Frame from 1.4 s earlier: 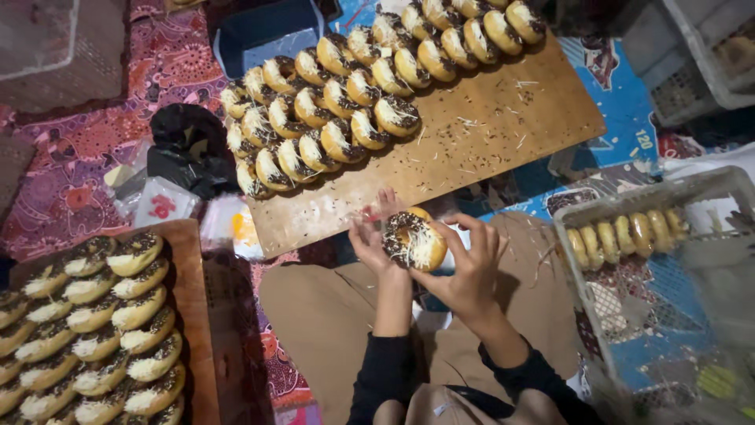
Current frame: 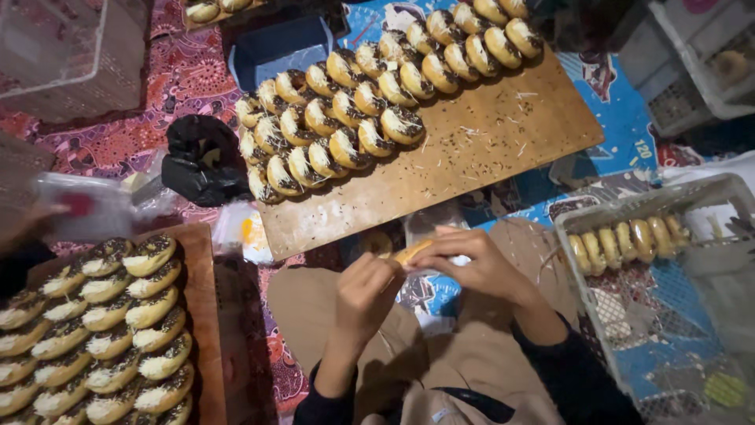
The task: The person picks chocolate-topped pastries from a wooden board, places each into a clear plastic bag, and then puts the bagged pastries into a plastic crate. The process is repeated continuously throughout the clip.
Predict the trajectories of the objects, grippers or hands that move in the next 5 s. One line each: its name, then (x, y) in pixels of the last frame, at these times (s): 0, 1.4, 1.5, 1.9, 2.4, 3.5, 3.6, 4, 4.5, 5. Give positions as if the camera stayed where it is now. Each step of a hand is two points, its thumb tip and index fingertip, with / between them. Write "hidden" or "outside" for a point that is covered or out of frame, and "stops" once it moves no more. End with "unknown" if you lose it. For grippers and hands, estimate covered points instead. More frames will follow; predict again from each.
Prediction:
chocolate and cheese donut: (412, 254) (345, 288) (365, 268) (381, 245) stops
chocolate and cheese donut: (402, 125) (402, 125) (402, 125) (402, 125) (402, 125) (400, 120) (412, 122) (445, 156) (393, 255) (386, 240)
clear plastic bag with red logo: (412, 259) (350, 290) (368, 269) (383, 248) (376, 250) stops
clear plastic bag with red logo: hidden hidden hidden (434, 250) (431, 251) (320, 256) (319, 256) (338, 252) (354, 238) (379, 235)
left hand: (405, 274)/(397, 272) (327, 306)/(327, 310) (346, 279)/(342, 285) (377, 258)/(366, 250) (413, 273)/(393, 249) (291, 256)/(303, 250) (290, 257)/(302, 252) (309, 257)/(329, 239) (322, 256)/(341, 223) (381, 244)/(360, 215)
right hand: (423, 266)/(413, 258) (396, 288)/(395, 289) (422, 261)/(427, 257) (432, 231)/(426, 214) (432, 239)/(430, 222) (388, 130)/(433, 99) (405, 145)/(446, 105) (436, 179)/(468, 148) (397, 280)/(415, 242) (400, 243)/(399, 226)

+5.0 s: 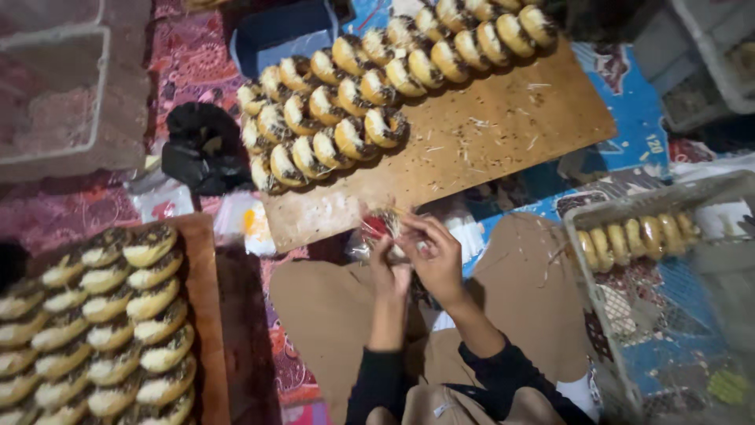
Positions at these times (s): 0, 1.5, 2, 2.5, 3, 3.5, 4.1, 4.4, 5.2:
chocolate and cheese donut: (387, 236) (322, 285) (335, 312) (370, 253) stops
chocolate and cheese donut: (385, 126) (385, 126) (385, 126) (385, 126) (385, 126) (385, 126) (384, 129) (413, 143) (398, 247)
clear plastic bag with red logo: (380, 231) (323, 287) (337, 311) (373, 254) stops
clear plastic bag with red logo: hidden hidden hidden hidden (433, 254) (469, 248) (337, 261) (316, 258) (336, 236)
left hand: (382, 241)/(361, 212) (307, 272)/(305, 267) (308, 328)/(308, 332) (349, 257)/(345, 259) (412, 273)/(402, 263) (478, 275)/(481, 254) (306, 255)/(307, 246) (286, 263)/(291, 249) (310, 240)/(323, 222)
right hand: (401, 239)/(400, 223) (425, 268)/(409, 231) (357, 310)/(366, 310) (431, 238)/(436, 236) (433, 233)/(428, 221) (455, 258)/(450, 240) (374, 146)/(415, 104) (415, 173)/(444, 131) (408, 276)/(436, 239)

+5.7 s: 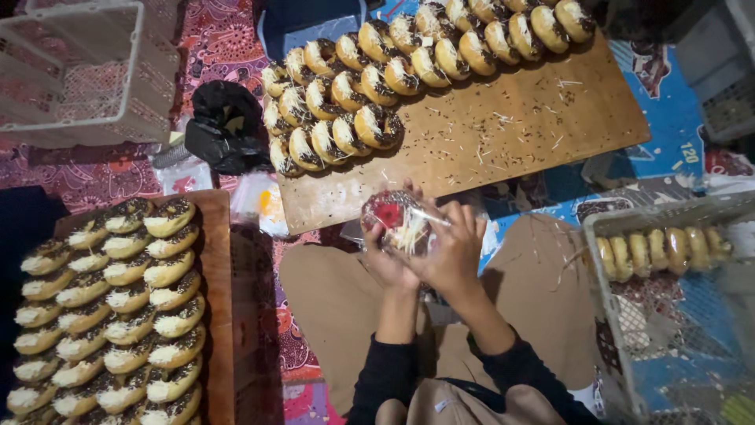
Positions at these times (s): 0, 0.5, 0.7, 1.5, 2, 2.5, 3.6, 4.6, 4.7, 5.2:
chocolate and cheese donut: hidden hidden hidden hidden hidden hidden hidden (421, 237) (455, 240) (542, 313)
chocolate and cheese donut: (384, 233) (384, 233) (384, 233) (384, 233) (384, 233) (384, 233) (384, 233) (415, 248) (450, 255) (538, 333)
chocolate and cheese donut: (398, 224) (415, 218) (421, 277) (401, 253) (392, 254) (319, 267) (349, 294) (411, 267) (449, 280) (526, 351)
clear plastic bag with red logo: (395, 221) (411, 223) (419, 280) (401, 259) (392, 260) (316, 267) (350, 292) (410, 266) (447, 278) (533, 352)
left hand: (376, 224)/(380, 182) (385, 235)/(376, 213) (407, 240)/(408, 232) (396, 275)/(395, 270) (394, 276)/(386, 274) (301, 263)/(306, 259) (328, 302)/(328, 309) (416, 231)/(415, 225) (453, 258)/(444, 228) (518, 359)/(526, 279)
right hand: (389, 253)/(422, 202) (413, 243)/(409, 233) (433, 256)/(425, 244) (410, 279)/(409, 267) (405, 281)/(402, 272) (435, 242)/(414, 216) (372, 294)/(379, 292) (416, 247)/(439, 221) (450, 276)/(478, 233) (582, 300)/(570, 287)

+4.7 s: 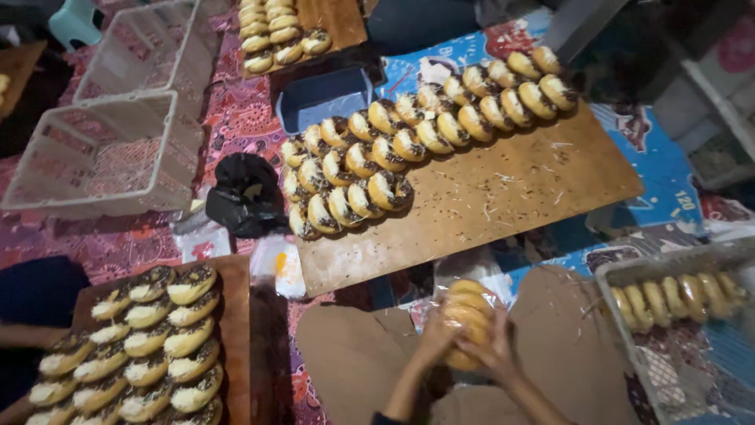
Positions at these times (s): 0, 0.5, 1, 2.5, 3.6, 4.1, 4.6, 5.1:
chocolate and cheese donut: (467, 307) (562, 384) (570, 397) (682, 376) stops
chocolate and cheese donut: (465, 325) (568, 411) (579, 423) (671, 381) stops
chocolate and cheese donut: (464, 349) outside outside (659, 387) stops
chocolate and cheese donut: (389, 191) (389, 191) (389, 191) (389, 191) (389, 191) (393, 201) (437, 217) (443, 266)
clear plastic bag with red logo: (464, 349) outside outside hidden hidden hidden hidden hidden
clear plastic bag with red logo: hidden hidden hidden (486, 301) (454, 302) (324, 323) (330, 323) (357, 278)
left hand: (468, 328)/(456, 296) outside/(544, 349) outside/(573, 363) (397, 335)/(410, 323) (462, 320)/(453, 288) (299, 324)/(313, 320) (302, 330)/(321, 314) (325, 293)/(352, 272)
right hand: (467, 346)/(491, 301) (604, 371)/(590, 355) (608, 395)/(602, 362) (503, 303)/(500, 293) (466, 315)/(461, 286) (384, 213)/(419, 180) (447, 248)/(473, 203) (436, 287)/(465, 253)

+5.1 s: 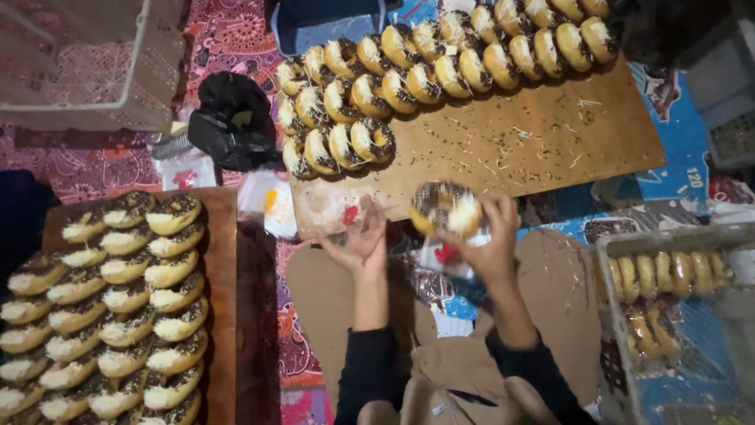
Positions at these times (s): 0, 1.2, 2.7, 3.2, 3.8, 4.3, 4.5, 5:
chocolate and cheese donut: (446, 211) (476, 321) (376, 272) (403, 246) stops
clear plastic bag with red logo: (353, 217) (486, 327) (378, 274) (403, 247) stops
clear plastic bag with red logo: hidden hidden (452, 241) (455, 257) (464, 245) (457, 209) (375, 218) (318, 233)
left hand: (318, 230)/(347, 211) (448, 276)/(446, 270) (351, 284)/(347, 289) (446, 268)/(436, 247) (463, 244)/(456, 245) (464, 255)/(476, 237) (385, 226)/(375, 198) (282, 239)/(303, 225)
right hand: (436, 233)/(471, 199) (483, 280)/(480, 263) (452, 261)/(455, 262) (460, 245)/(462, 244) (470, 260)/(464, 249) (443, 237)/(445, 200) (417, 224)/(417, 187) (365, 149)/(405, 110)

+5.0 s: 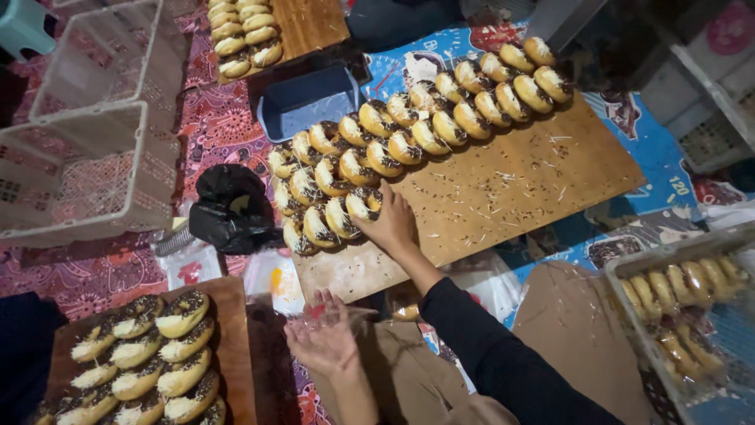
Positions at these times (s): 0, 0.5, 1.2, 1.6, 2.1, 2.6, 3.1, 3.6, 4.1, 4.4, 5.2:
chocolate and cheese donut: (366, 205) (430, 227) (468, 282) (461, 317) (460, 314) (521, 351) (456, 361) (391, 340) (374, 382) (365, 386) (410, 315)
clear plastic bag with red logo: (321, 313) (331, 317) (369, 285) (449, 308) (450, 306) (513, 350) (454, 358) (387, 337) (374, 384) (367, 388) (411, 316)
left hand: (286, 327)/(305, 308) (304, 331)/(312, 313) (332, 298)/(358, 274) (397, 308)/(412, 273) (441, 308)/(432, 282) (482, 351)/(477, 347) (443, 389)/(443, 378) (354, 349)/(353, 350) (350, 411)/(352, 416) (351, 401)/(353, 409) (493, 326)/(493, 314)
right hand: (354, 220)/(387, 178) (430, 252)/(455, 203) (461, 303)/(488, 266) (446, 343)/(475, 298) (482, 307)/(480, 293) (518, 337)/(501, 321) (483, 336)/(479, 324) (406, 322)/(410, 327) (401, 408)/(402, 390) (413, 367)/(419, 366) (496, 335)/(492, 330)

